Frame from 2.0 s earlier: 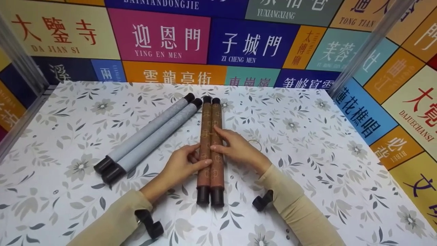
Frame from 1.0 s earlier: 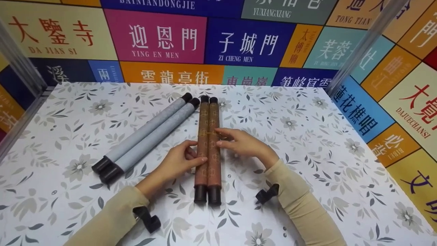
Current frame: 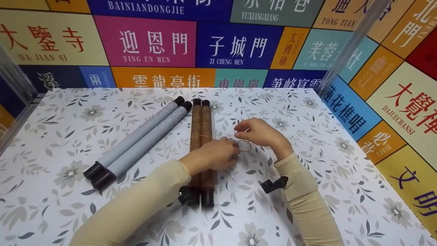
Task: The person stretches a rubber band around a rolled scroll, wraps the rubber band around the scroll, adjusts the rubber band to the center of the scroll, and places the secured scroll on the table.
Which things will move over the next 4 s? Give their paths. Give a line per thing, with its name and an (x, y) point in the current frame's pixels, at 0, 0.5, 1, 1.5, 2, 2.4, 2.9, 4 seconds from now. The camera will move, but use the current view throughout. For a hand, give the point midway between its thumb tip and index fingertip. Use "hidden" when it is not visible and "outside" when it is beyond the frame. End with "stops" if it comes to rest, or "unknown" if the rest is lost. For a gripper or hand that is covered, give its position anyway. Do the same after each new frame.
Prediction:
yellow rubber band: (244, 146) (246, 145) (240, 150) (233, 155) (220, 149) hidden hidden (220, 150)
left hand: (241, 155) (242, 153) (243, 148) (231, 148) (216, 153) (218, 158) (224, 161) (220, 161)
right hand: (239, 129) (252, 131) (253, 131) (245, 137) (226, 144) (226, 156) (226, 160) (225, 150)

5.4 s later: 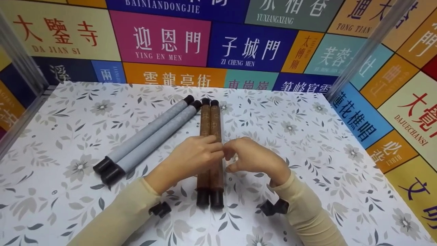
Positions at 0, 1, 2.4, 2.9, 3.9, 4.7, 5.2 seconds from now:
light blue rolled scroll: (151, 138) (151, 138) (152, 135) (166, 130) (180, 144) (183, 144) (184, 145)
yellow rubber band: (227, 159) (231, 158) (230, 158) (233, 139) (250, 126) (244, 130) (247, 131)
left hand: (223, 154) (186, 130) (161, 131) (172, 130) (187, 142) (191, 143) (194, 144)
right hand: (231, 162) (231, 157) (232, 157) (233, 137) (246, 124) (239, 129) (241, 133)

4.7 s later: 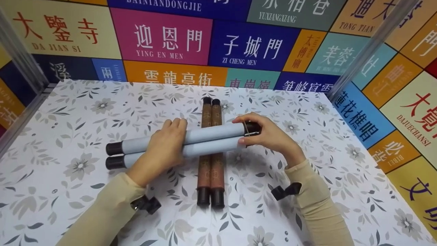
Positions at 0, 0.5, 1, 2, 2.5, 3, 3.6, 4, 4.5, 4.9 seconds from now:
light blue rolled scroll: (184, 143) (186, 144) (188, 143) (187, 146) (187, 152) (189, 153) (185, 141) (183, 140) (186, 142) (191, 146)
yellow rubber band: (246, 129) (248, 131) (253, 124) (247, 126) (247, 141) (249, 148) (240, 117) (230, 112) stops
left hand: (193, 142) (195, 143) (193, 143) (195, 149) (197, 153) (195, 152) (195, 141) (192, 140) (197, 141) (202, 144)
right hand: (241, 129) (243, 132) (245, 121) (240, 122) (242, 139) (248, 142) (250, 134) (243, 130) (252, 131) (242, 127)

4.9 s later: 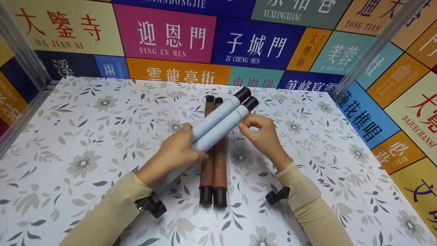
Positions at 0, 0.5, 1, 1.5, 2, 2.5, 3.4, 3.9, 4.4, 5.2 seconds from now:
light blue rolled scroll: (195, 145) (206, 152) (218, 159) (214, 169) (209, 167) (209, 170) (209, 170) (210, 174) (213, 181) (219, 195)
yellow rubber band: (237, 109) (236, 109) (227, 113) (218, 120) (219, 121) (209, 132) (214, 121) (219, 126) (232, 139) (244, 150)
left hand: (205, 143) (217, 148) (225, 138) (222, 127) (216, 127) (217, 130) (217, 130) (221, 133) (232, 143) (240, 159)
right hand: (246, 126) (244, 120) (243, 123) (235, 129) (259, 128) (245, 156) (247, 106) (247, 108) (244, 114) (242, 123)

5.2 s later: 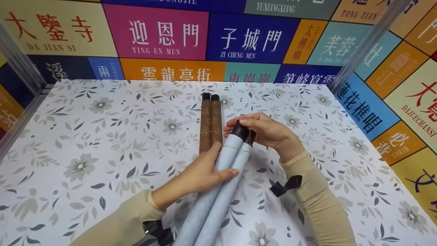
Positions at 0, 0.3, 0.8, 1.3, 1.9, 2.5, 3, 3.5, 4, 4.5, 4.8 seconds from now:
light blue rolled scroll: (216, 193) (217, 196) (219, 203) (221, 204) (220, 204) (219, 194) (218, 176) (218, 168) (219, 164) stops
yellow rubber band: (240, 147) (241, 149) (241, 157) (242, 161) (242, 160) (242, 150) (227, 127) (226, 122) stops
left hand: (236, 156) (238, 160) (241, 161) (242, 168) (241, 167) (238, 160) (228, 140) stops
right hand: (238, 120) (239, 125) (236, 139) (239, 145) (239, 143) (238, 124) (240, 110) (238, 112) (236, 115) (232, 121) (236, 122)

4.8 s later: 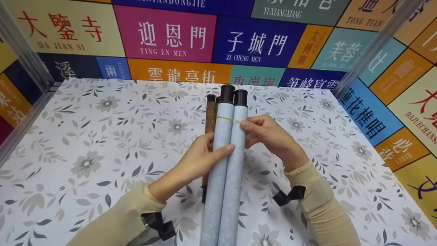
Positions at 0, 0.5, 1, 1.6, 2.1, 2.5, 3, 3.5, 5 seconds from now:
light blue rolled scroll: (225, 164) (225, 163) (224, 160) (226, 161) (225, 159) (224, 158) (224, 158) (224, 158) (235, 158)
left hand: (235, 139) (234, 139) (233, 137) (236, 138) (234, 137) (233, 136) (234, 136) (233, 136) (241, 151)
right hand: (242, 124) (245, 117) (243, 126) (245, 120) (244, 125) (243, 131) (243, 121) (245, 134) (250, 140)

